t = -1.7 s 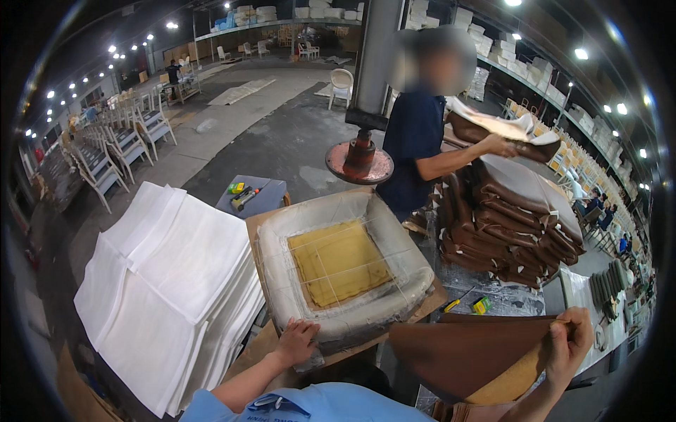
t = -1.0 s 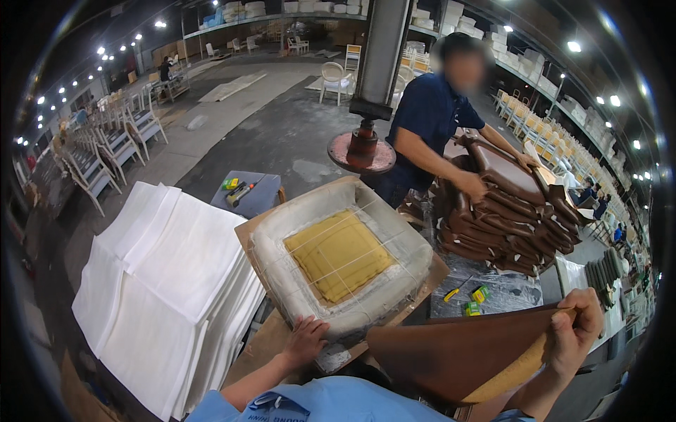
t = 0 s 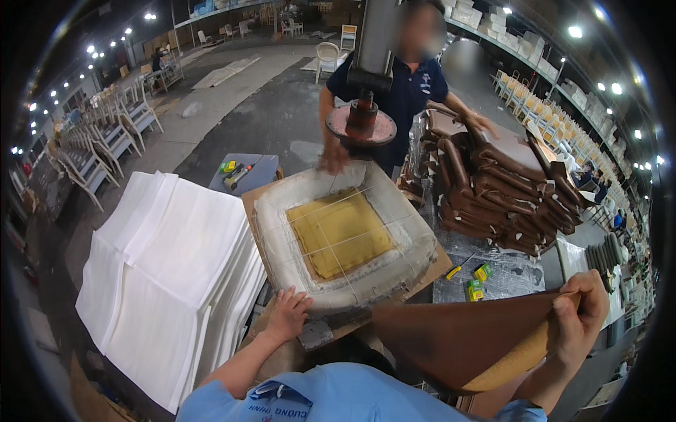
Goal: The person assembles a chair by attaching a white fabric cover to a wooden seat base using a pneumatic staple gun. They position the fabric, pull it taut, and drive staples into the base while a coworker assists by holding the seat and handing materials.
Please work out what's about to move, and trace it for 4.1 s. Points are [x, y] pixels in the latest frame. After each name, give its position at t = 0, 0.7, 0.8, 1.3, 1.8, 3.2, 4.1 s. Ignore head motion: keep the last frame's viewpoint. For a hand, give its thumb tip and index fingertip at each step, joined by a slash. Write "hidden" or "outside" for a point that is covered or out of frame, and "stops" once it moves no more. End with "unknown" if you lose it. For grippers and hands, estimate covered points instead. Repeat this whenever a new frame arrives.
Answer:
brown leather cover with tan backing: [472, 340] [440, 309] [425, 325] [353, 276] [338, 231] [341, 237] [331, 243]
left hand: [306, 316]/[311, 298] [366, 313]/[367, 289] [323, 317]/[328, 294] [249, 244]/[261, 241] [262, 166]/[255, 161] [270, 276]/[271, 275] [217, 279]/[212, 264]
right hand: [556, 301]/[566, 294] [512, 260]/[524, 256] [536, 280]/[547, 254] [439, 217]/[441, 211] [392, 140]/[390, 126] [438, 271]/[441, 273] [326, 306]/[326, 295]

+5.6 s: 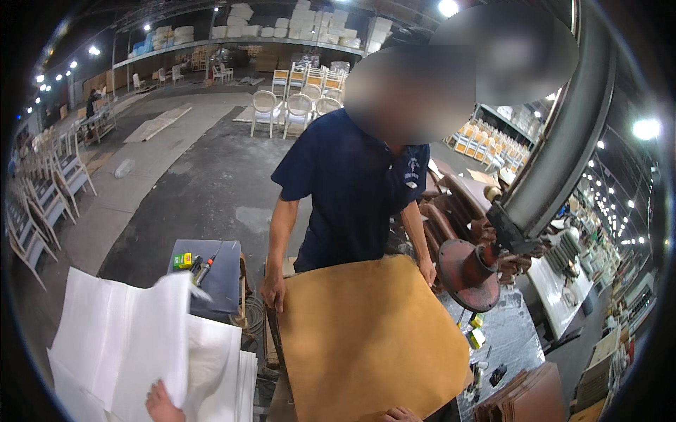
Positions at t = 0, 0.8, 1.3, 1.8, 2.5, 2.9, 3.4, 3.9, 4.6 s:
brown leather cover with tan backing: [364, 338] [374, 355] stops
plywood seat base with white foam: [143, 353] [104, 335] [114, 421] hidden hidden hidden hidden hidden [119, 388]
left hand: [178, 406]/[159, 376] [75, 348]/[59, 322] unknown
right hand: outside/[378, 421] [550, 296]/[557, 282] [345, 385]/[337, 374] [272, 394]/[256, 384] [195, 362]/[188, 344] [135, 405]/[105, 371] [167, 395]/[156, 368] outside [278, 405]/[240, 381]

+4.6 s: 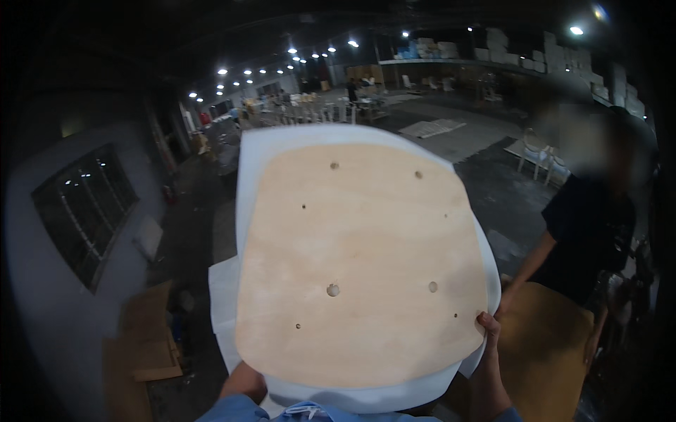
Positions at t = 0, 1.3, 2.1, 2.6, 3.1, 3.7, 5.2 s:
plywood seat base with white foam: [361, 264] [531, 359] [537, 364] [529, 370] [531, 369] [531, 372] [536, 372]
right hand: [483, 315]/[462, 302] [562, 407]/[559, 398] outside/[558, 415] [557, 419]/[557, 414] [558, 419]/[556, 418] [554, 419]/[563, 413] [564, 419]/outside

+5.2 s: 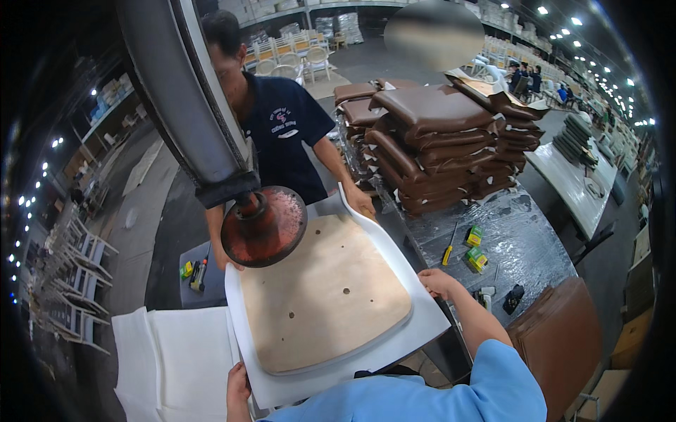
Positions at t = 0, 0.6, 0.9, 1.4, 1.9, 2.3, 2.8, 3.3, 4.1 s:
brown leather cover with tan backing: hidden hidden hidden hidden hidden [384, 264] [385, 257] [410, 281] [386, 267]
plywood seat base with white foam: [319, 293] [308, 302] [316, 300] [312, 299] [323, 295] [312, 298] stops
left hand: [249, 359]/[250, 358] [246, 359]/[250, 361] [257, 380]/[262, 380] [243, 354]/[246, 353] [248, 342]/[253, 345] [244, 339]/[246, 341] [243, 341]/[245, 342] [256, 373]/[261, 372] [244, 345]/[247, 348]
right hand: [412, 276]/[411, 282] [410, 288]/[410, 291] [414, 310]/[419, 315] [406, 284]/[409, 287] [403, 284]/[412, 286] [397, 281]/[401, 286] [397, 285]/[400, 288] [411, 299]/[411, 299] [400, 285]/[407, 289]

